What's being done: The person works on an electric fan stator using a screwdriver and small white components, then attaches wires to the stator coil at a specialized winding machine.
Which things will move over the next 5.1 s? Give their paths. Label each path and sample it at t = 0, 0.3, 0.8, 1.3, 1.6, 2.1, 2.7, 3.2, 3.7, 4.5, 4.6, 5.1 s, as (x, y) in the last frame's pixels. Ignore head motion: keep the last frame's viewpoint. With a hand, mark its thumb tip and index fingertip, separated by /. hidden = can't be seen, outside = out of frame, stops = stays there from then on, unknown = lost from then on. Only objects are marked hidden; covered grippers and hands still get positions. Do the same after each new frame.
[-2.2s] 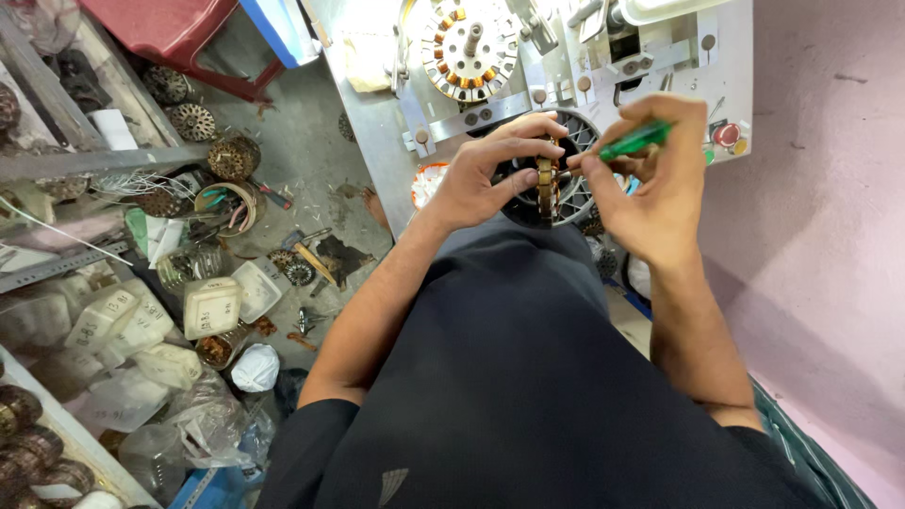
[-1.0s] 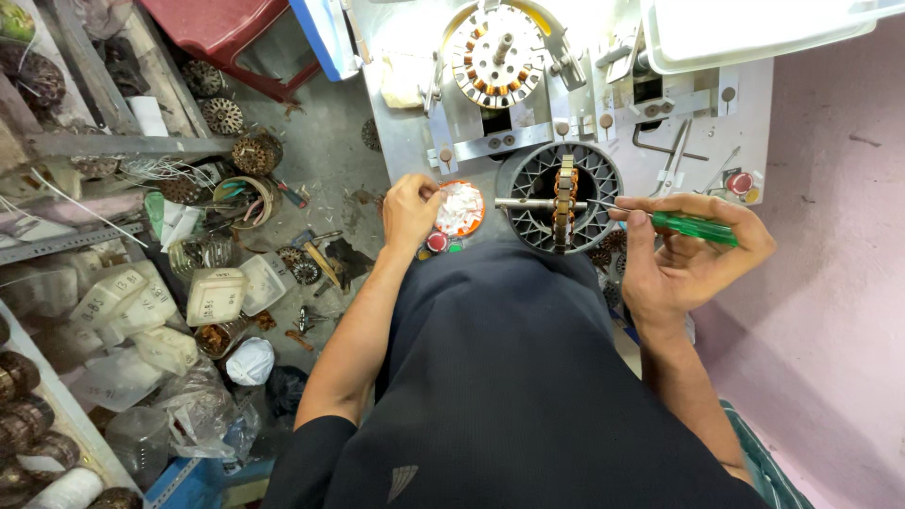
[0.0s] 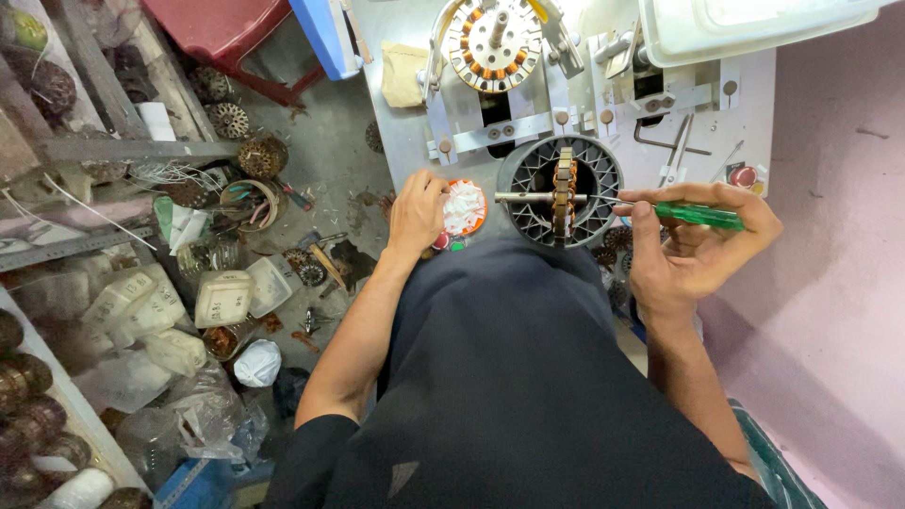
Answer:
green-handled screwdriver: (667, 212) (664, 210) (653, 231) (605, 234) (602, 245) (627, 235) (609, 237) (602, 220) (618, 187) (669, 196) (675, 194) (627, 240)
small white insulation piece: hidden hidden (470, 187) (555, 211) (556, 221) (585, 213) (575, 203) hidden hidden hidden hidden hidden
left hand: (446, 198)/(445, 193) (453, 198)/(444, 196) (467, 191)/(464, 187) (544, 214)/(547, 200) (545, 222)/(546, 215) (552, 219)/(554, 194) (554, 202)/(573, 169) (556, 201)/(573, 173) (545, 205)/(568, 166) (568, 251)/(577, 141) (573, 253)/(583, 145) (550, 202)/(570, 145)
right hand: (644, 199)/(712, 196) (641, 199)/(710, 197) (626, 212)/(614, 193) (554, 223)/(571, 204) (564, 226)/(570, 214) (600, 214)/(604, 207) (579, 211)/(587, 202) (574, 209)/(577, 196) (578, 207)/(582, 191) (689, 168)/(706, 152) (712, 174)/(718, 172) (599, 229)/(661, 244)

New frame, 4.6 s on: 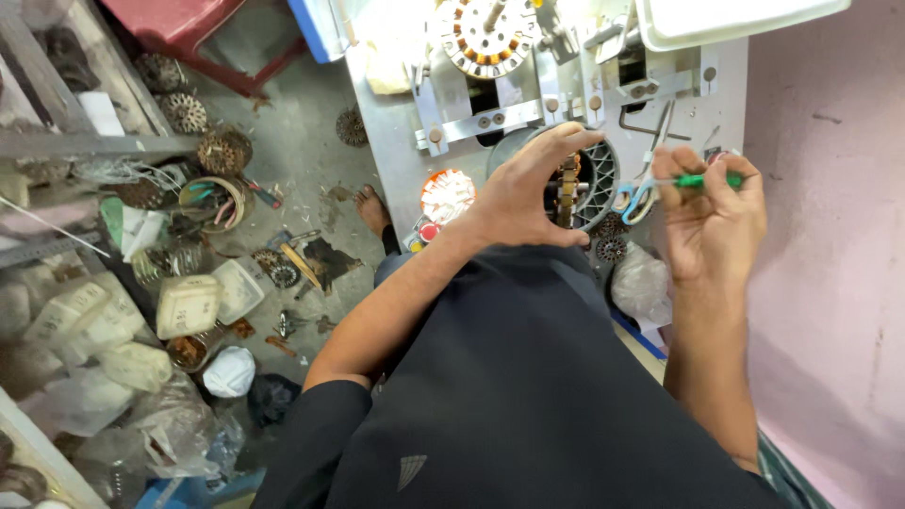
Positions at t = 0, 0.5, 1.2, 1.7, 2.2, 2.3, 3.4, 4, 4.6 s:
green-handled screwdriver: (682, 181) (645, 230) (625, 194) (654, 175) (639, 215) (710, 209) (648, 227) (617, 258) (614, 268)
small white insulation piece: hidden hidden hidden hidden hidden hidden hidden (554, 235) (576, 246)
left hand: (586, 245)/(597, 134) (565, 194)/(584, 134) (560, 205)/(579, 166) (559, 197)/(582, 165) (539, 186)/(550, 156) (484, 168)/(480, 154) (447, 207)/(437, 207) (542, 242)/(538, 226) (568, 246)/(572, 243)
right hand: (720, 160)/(724, 158) (613, 219)/(684, 233) (610, 195)/(652, 207) (625, 179)/(690, 160) (609, 210)/(656, 211) (670, 198)/(753, 204) (670, 195)/(678, 182) (564, 237)/(568, 226) (578, 241)/(585, 236)

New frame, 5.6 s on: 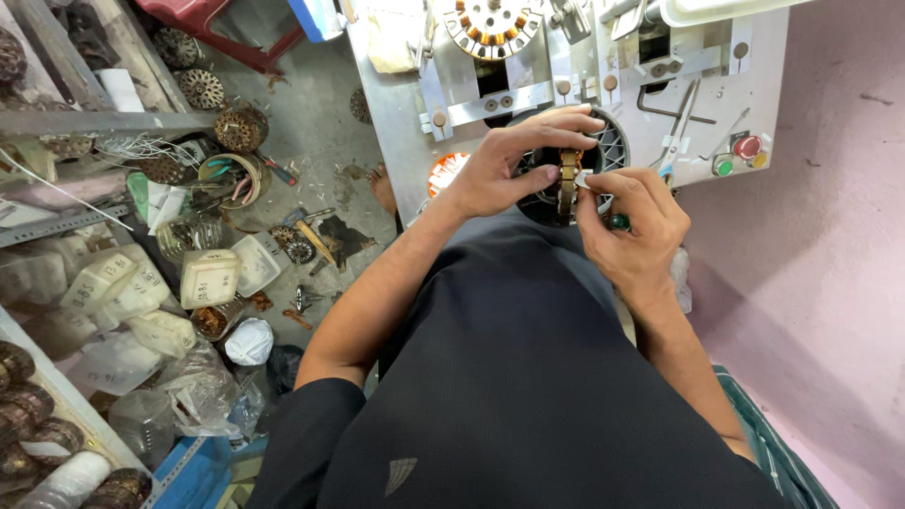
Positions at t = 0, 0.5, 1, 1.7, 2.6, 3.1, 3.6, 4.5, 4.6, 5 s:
green-handled screwdriver: (618, 222) (636, 186) (638, 162) (656, 162) (625, 228) (640, 175) (658, 152) (686, 191) (688, 191) (709, 218)
left hand: (563, 178)/(587, 145) (562, 181)/(583, 149) (561, 190)/(585, 148) (568, 196)/(588, 115) (564, 188)/(591, 132) (562, 186)/(588, 141) (563, 185)/(588, 154) (458, 197)/(450, 185) (460, 196)/(456, 187) (468, 188)/(461, 183)
right hand: (587, 185)/(593, 177) (587, 188)/(589, 169) (582, 181)/(587, 164) (617, 168)/(646, 131) (601, 211)/(659, 236) (617, 179)/(677, 159) (627, 155)/(686, 123) (656, 187)/(741, 179) (658, 188)/(743, 180) (687, 198)/(747, 185)

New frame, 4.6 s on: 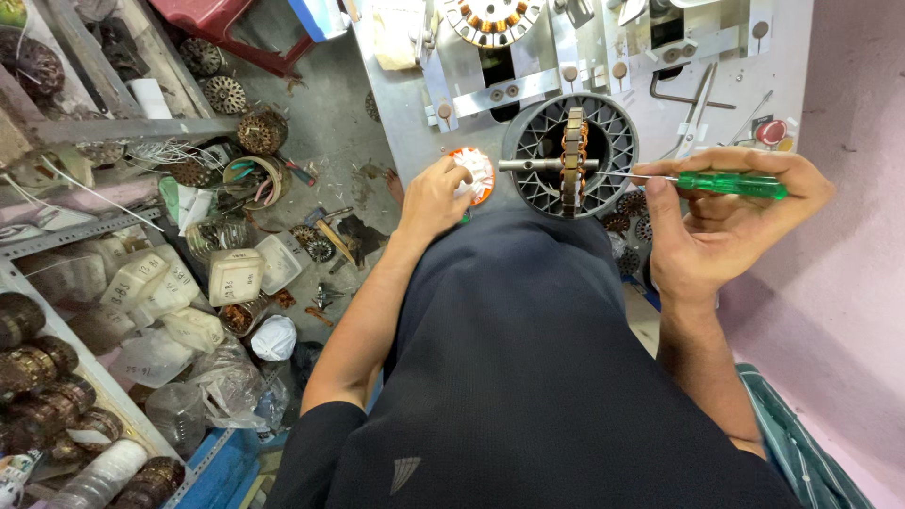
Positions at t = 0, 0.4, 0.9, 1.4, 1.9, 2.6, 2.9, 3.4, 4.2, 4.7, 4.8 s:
green-handled screwdriver: (689, 180) (710, 207) (621, 241) (614, 236) (633, 212) (612, 202) (627, 186) (636, 156) (684, 162) (658, 201) (648, 207)
small white insulation piece: hidden hidden (552, 223) (560, 221) (595, 179) (585, 171) hidden hidden hidden hidden hidden
left hand: (468, 192)/(464, 183) (475, 183)/(467, 178) (547, 231)/(541, 217) (549, 223)/(550, 210) (556, 172)/(567, 124) (567, 173)/(590, 137) (567, 177)/(591, 141) (566, 191)/(593, 142) (572, 194)/(589, 109) (567, 194)/(578, 114) (559, 173)/(579, 102)
right hand: (658, 177)/(745, 166) (687, 186)/(748, 171) (565, 221)/(570, 210) (571, 222)/(578, 214) (601, 187)/(612, 177) (590, 178)/(593, 167) (588, 182)/(591, 165) (588, 180)/(593, 163) (677, 156)/(707, 114) (626, 195)/(715, 193) (615, 197)/(698, 199)

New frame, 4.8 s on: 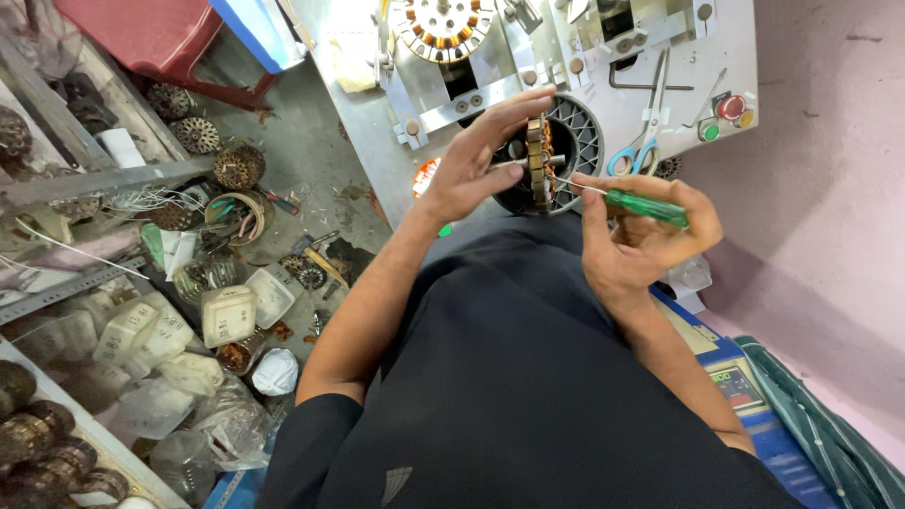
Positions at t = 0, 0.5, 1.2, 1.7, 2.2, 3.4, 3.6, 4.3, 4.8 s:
green-handled screwdriver: (622, 199) (591, 175) (604, 144) (655, 188) (645, 181) (596, 229) (591, 230) (600, 209) (594, 208)
small white insulation piece: hidden hidden hidden hidden hidden (538, 215) (540, 216) (560, 180) (554, 176)
left hand: (531, 175)/(541, 103) (533, 180)/(550, 136) (536, 180)/(551, 144) (484, 166)/(477, 138) (446, 206)/(432, 204) (525, 218)/(524, 205) (531, 216)/(529, 206) (526, 180)/(539, 129) (536, 188)/(552, 149)
right hand: (590, 193)/(669, 187) (567, 172)/(611, 164) (579, 156)/(618, 123) (621, 170)/(697, 175) (619, 167)/(693, 160) (548, 218)/(558, 207) (550, 219)/(558, 211) (567, 186)/(576, 176) (561, 184)/(566, 175)

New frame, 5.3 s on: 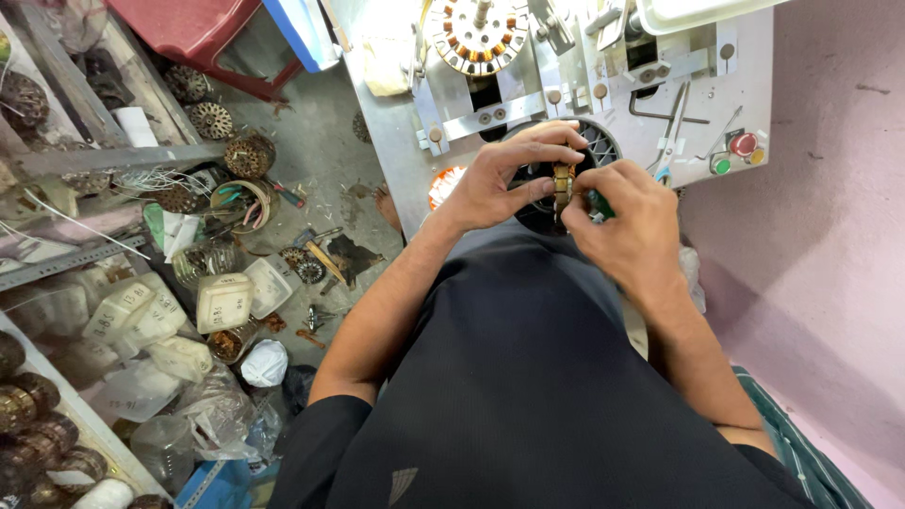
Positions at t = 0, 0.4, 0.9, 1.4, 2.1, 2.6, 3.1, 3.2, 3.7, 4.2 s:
green-handled screwdriver: (600, 205) (620, 175) (612, 163) (673, 166) (629, 237) (634, 181) (656, 162) (648, 155) (669, 147) (622, 195)
copper-wound fan stator with steel shaft: (563, 184) (560, 186) (557, 185) (555, 181) (569, 182) (581, 179) (584, 177) (585, 174) (590, 161) (578, 194)
left hand: (558, 190)/(577, 156) (555, 193)/(577, 152) (545, 186)/(575, 151) (579, 237)/(586, 127) (561, 197)/(583, 152) (565, 190)/(586, 148) (567, 184)/(586, 152) (573, 183)/(589, 151) (573, 173)/(590, 142) (564, 188)/(580, 154)
right hand: (575, 194)/(577, 179) (578, 193)/(581, 175) (577, 187)/(581, 174) (686, 162)/(724, 143) (604, 220)/(665, 250) (609, 183)/(669, 152) (620, 164)/(701, 118) (614, 166)/(694, 111) (626, 156)/(721, 93) (591, 188)/(640, 160)

